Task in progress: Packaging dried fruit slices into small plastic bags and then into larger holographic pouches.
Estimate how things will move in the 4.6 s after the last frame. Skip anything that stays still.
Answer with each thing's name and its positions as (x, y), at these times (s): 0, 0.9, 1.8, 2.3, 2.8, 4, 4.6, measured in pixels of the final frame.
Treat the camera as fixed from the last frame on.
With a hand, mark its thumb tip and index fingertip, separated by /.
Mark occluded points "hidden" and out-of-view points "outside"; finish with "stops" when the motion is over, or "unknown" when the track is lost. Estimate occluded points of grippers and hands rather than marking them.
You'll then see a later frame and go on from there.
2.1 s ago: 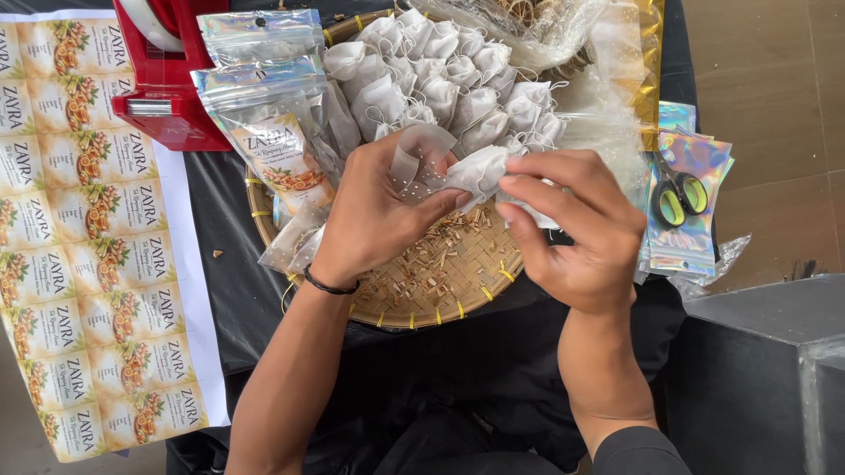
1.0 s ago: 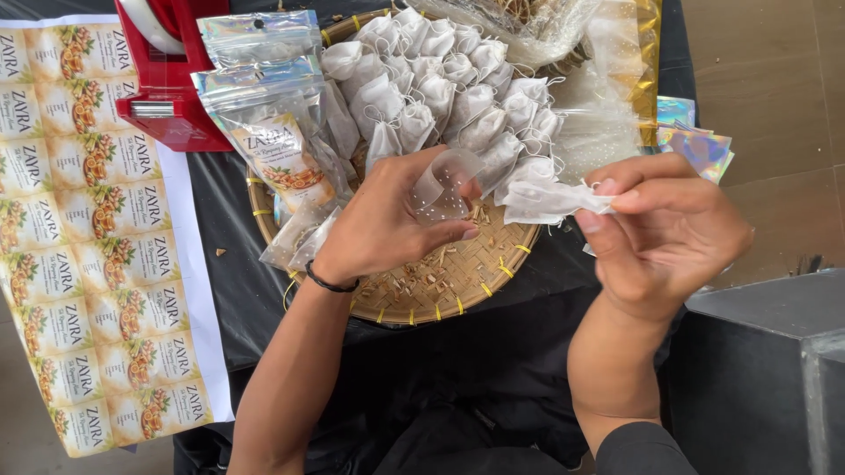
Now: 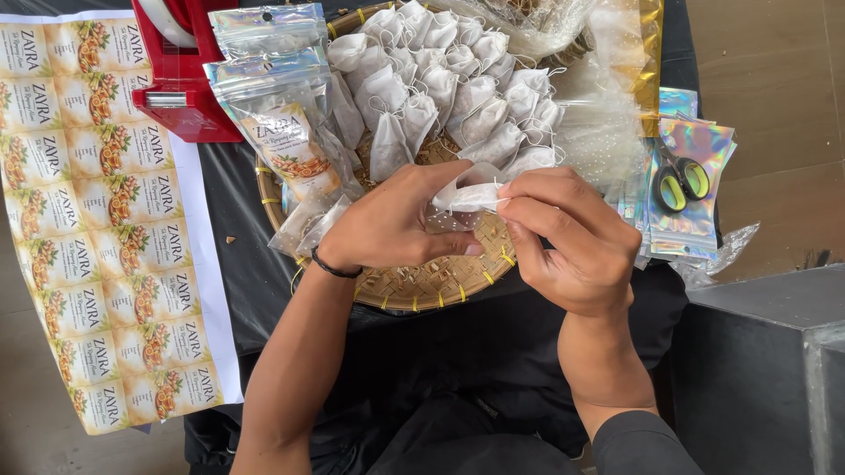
small clear plastic bag: (459, 201) (457, 204) (460, 200) (438, 161) (445, 168) (455, 193) (455, 198)
white drawstring tea bag: (470, 198) (463, 198) (470, 191) (447, 150) (451, 159) (463, 184) (459, 194)
left hand: (480, 255)/(490, 196) (472, 233)/(477, 211) (467, 226)/(474, 195) (471, 183)/(473, 163) (473, 195)/(479, 161) (482, 215)/(476, 200) (477, 229)/(472, 213)
right hand: (503, 208)/(503, 212) (475, 204)/(467, 194) (478, 214)/(481, 206) (540, 180)/(543, 178) (520, 193)/(518, 175) (482, 196)/(480, 203) (464, 191)/(464, 198)

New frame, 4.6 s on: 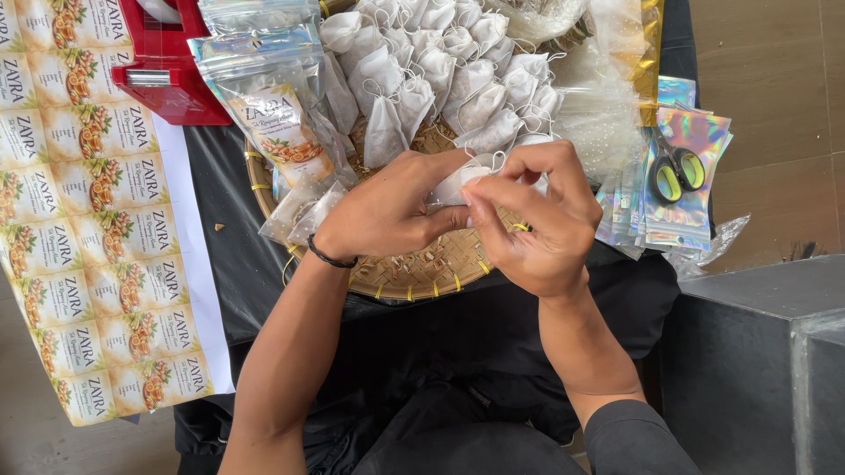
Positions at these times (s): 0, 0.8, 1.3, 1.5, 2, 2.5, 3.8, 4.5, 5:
small clear plastic bag: (456, 187) (456, 186) (459, 181) (460, 178) (455, 175) (445, 144) (449, 140) stops
white drawstring tea bag: (459, 183) (452, 190) (448, 190) (444, 192) (446, 190) (437, 159) stops
left hand: (478, 219)/(472, 203) (477, 223)/(468, 204) (481, 224)/(477, 191) (462, 225)/(476, 196) (474, 222)/(473, 191) (483, 182)/(470, 154) (477, 181)/(465, 163) stops
right hand: (466, 180)/(466, 187) (459, 186)/(458, 181) (475, 219)/(465, 184) (456, 221)/(447, 202) (457, 207)/(452, 179) (584, 52)/(600, 9) outside outside (532, 5)/outside

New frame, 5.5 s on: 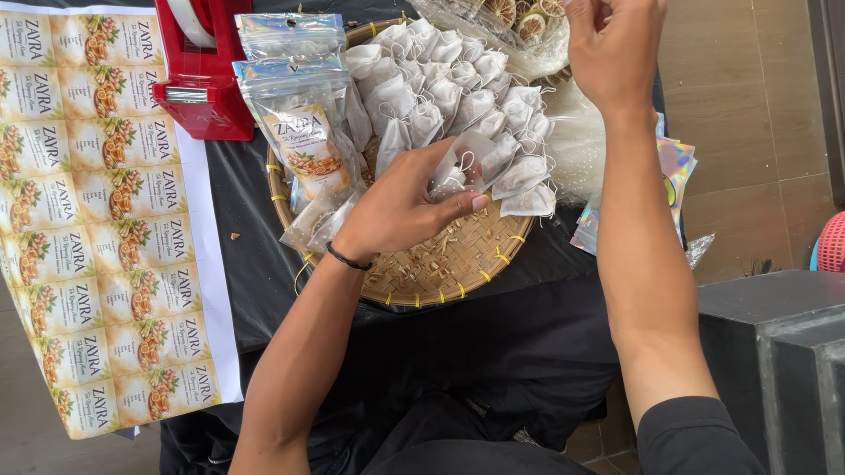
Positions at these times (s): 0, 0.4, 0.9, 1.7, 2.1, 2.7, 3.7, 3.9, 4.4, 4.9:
small clear plastic bag: (462, 165) (454, 165) (458, 169) (464, 177) (463, 180) (465, 183) (465, 191) (465, 192) stops
white drawstring tea bag: (450, 178) (447, 177) (452, 181) (457, 189) (458, 192) (458, 194) (457, 202) (456, 204) stops
dried lime slice: hidden (520, 114) (504, 177) (508, 180) (498, 188) (502, 189) (487, 198) (481, 205) (469, 209) (465, 211)
left hand: (489, 200)/(477, 179) (489, 202)/(471, 178) (488, 210)/(483, 190) (498, 216)/(492, 193) (497, 218)/(485, 198) (499, 219)/(481, 204) (491, 239)/(481, 207) stops
right hand: outside/(571, 3) (535, 100)/(527, 108) (516, 176)/(505, 176) (521, 181)/(505, 178) (510, 189)/(499, 192) (510, 191)/(499, 191) (497, 193)/(484, 191) (497, 198)/(481, 194) (485, 202)/(475, 200) (482, 200)/(472, 207)

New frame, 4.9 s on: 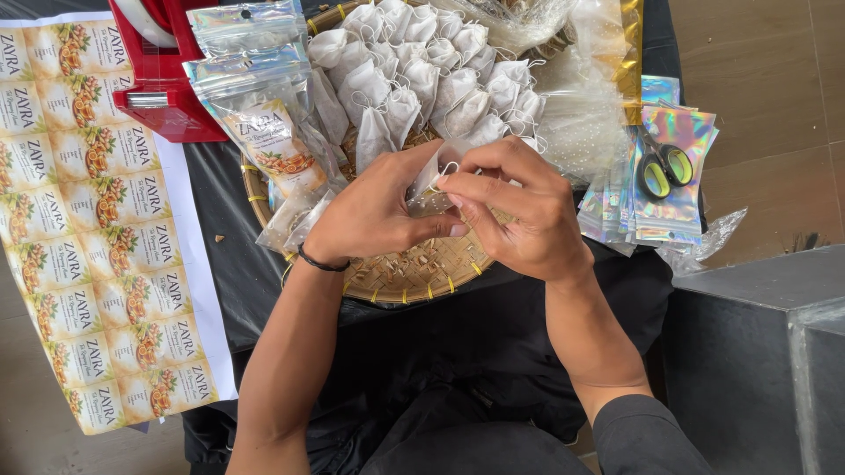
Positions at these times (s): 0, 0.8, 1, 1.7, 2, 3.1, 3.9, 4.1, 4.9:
small clear plastic bag: (433, 183) (429, 189) (429, 194) (428, 197) (427, 194) (431, 187) (460, 155) (451, 151) (464, 179)
white drawstring tea bag: (425, 197) (421, 200) (422, 205) (421, 207) (421, 205) (422, 202) (448, 174) (444, 166) (455, 187)
dried lime slice: (433, 199) (425, 212) (426, 218) (423, 219) (423, 214) (423, 213) (445, 186) (444, 179) hidden
left hand: (467, 234)/(452, 195) (468, 236)/(454, 200) (465, 241)/(448, 207) (465, 244)/(455, 200) (459, 240)/(458, 197) (445, 235)/(467, 180) (467, 204)/(471, 160) (451, 190)/(459, 165) (460, 202)/(474, 172)
right hand: (452, 186)/(440, 195) (439, 211)/(424, 210) (438, 211)/(428, 216) (433, 214)/(429, 215) (435, 213)/(418, 206) (447, 220)/(427, 213) (467, 179)/(462, 175) (465, 183)/(455, 155) (473, 168)/(485, 146)

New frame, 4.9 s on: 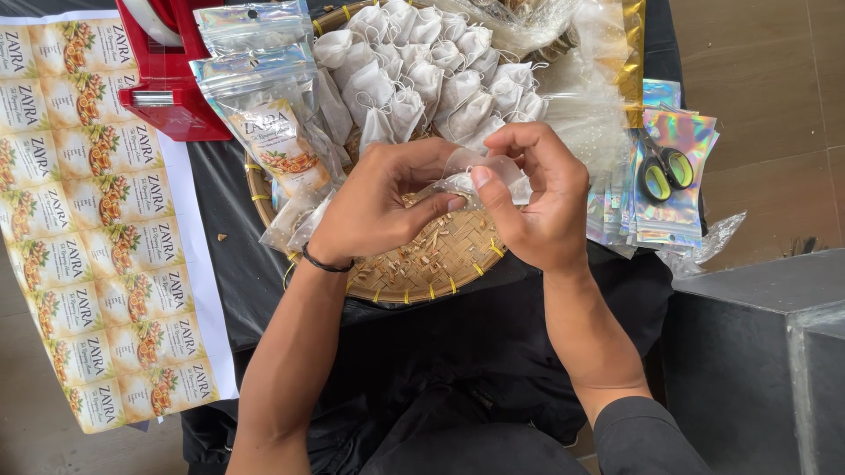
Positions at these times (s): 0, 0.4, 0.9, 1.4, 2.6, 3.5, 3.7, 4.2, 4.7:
small clear plastic bag: (467, 178) (470, 188) (467, 193) (458, 183) (453, 180) (465, 194) (465, 195) (468, 199) (470, 202)
dried lime slice: hidden hidden (460, 216) (452, 200) (452, 190) (464, 199) (464, 201) (468, 203) (471, 204)
left hand: (463, 201)/(477, 171) (456, 210)/(473, 184) (467, 202)/(477, 190) (460, 174)/(474, 167) (443, 159)/(464, 147) (447, 167)/(465, 172) (443, 170)/(460, 175) (439, 172)/(456, 182) (436, 176)/(455, 188)
right hand: (476, 167)/(488, 146) (472, 179)/(477, 165) (470, 184)/(477, 175) (474, 185)/(477, 155) (489, 166)/(478, 150) (491, 168)/(488, 166) (494, 174)/(488, 175) (502, 172)/(488, 185) (502, 170)/(488, 190)

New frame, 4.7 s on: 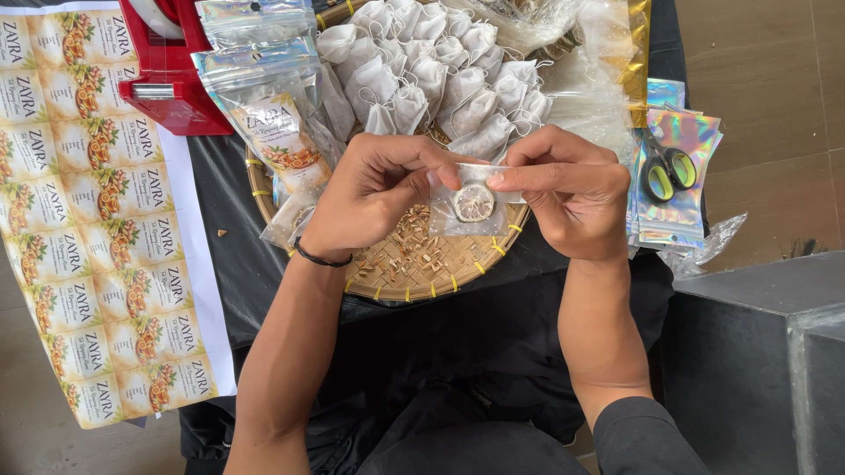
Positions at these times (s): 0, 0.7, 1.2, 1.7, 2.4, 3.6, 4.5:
small clear plastic bag: (473, 201) (475, 202) (476, 203) (474, 203) (472, 198) (466, 190) (458, 178)
white drawstring tea bag: (473, 194) (475, 195) (476, 196) (474, 196) (472, 193) (465, 184) (459, 170)
dried lime slice: (474, 203) (476, 204) (477, 207) (475, 207) (473, 201) (463, 198) (460, 179)
left hand: (439, 174)/(458, 187) (445, 177)/(461, 195) (437, 184)/(460, 197) (445, 189)/(459, 191) (448, 184)/(462, 181) (440, 171)/(455, 164) (436, 156)/(449, 145)
right hand: (506, 169)/(491, 189) (506, 171)/(497, 196) (510, 175)/(500, 201) (511, 177)/(501, 199) (519, 177)/(500, 188) (481, 179)/(467, 149) (479, 165)/(454, 158)

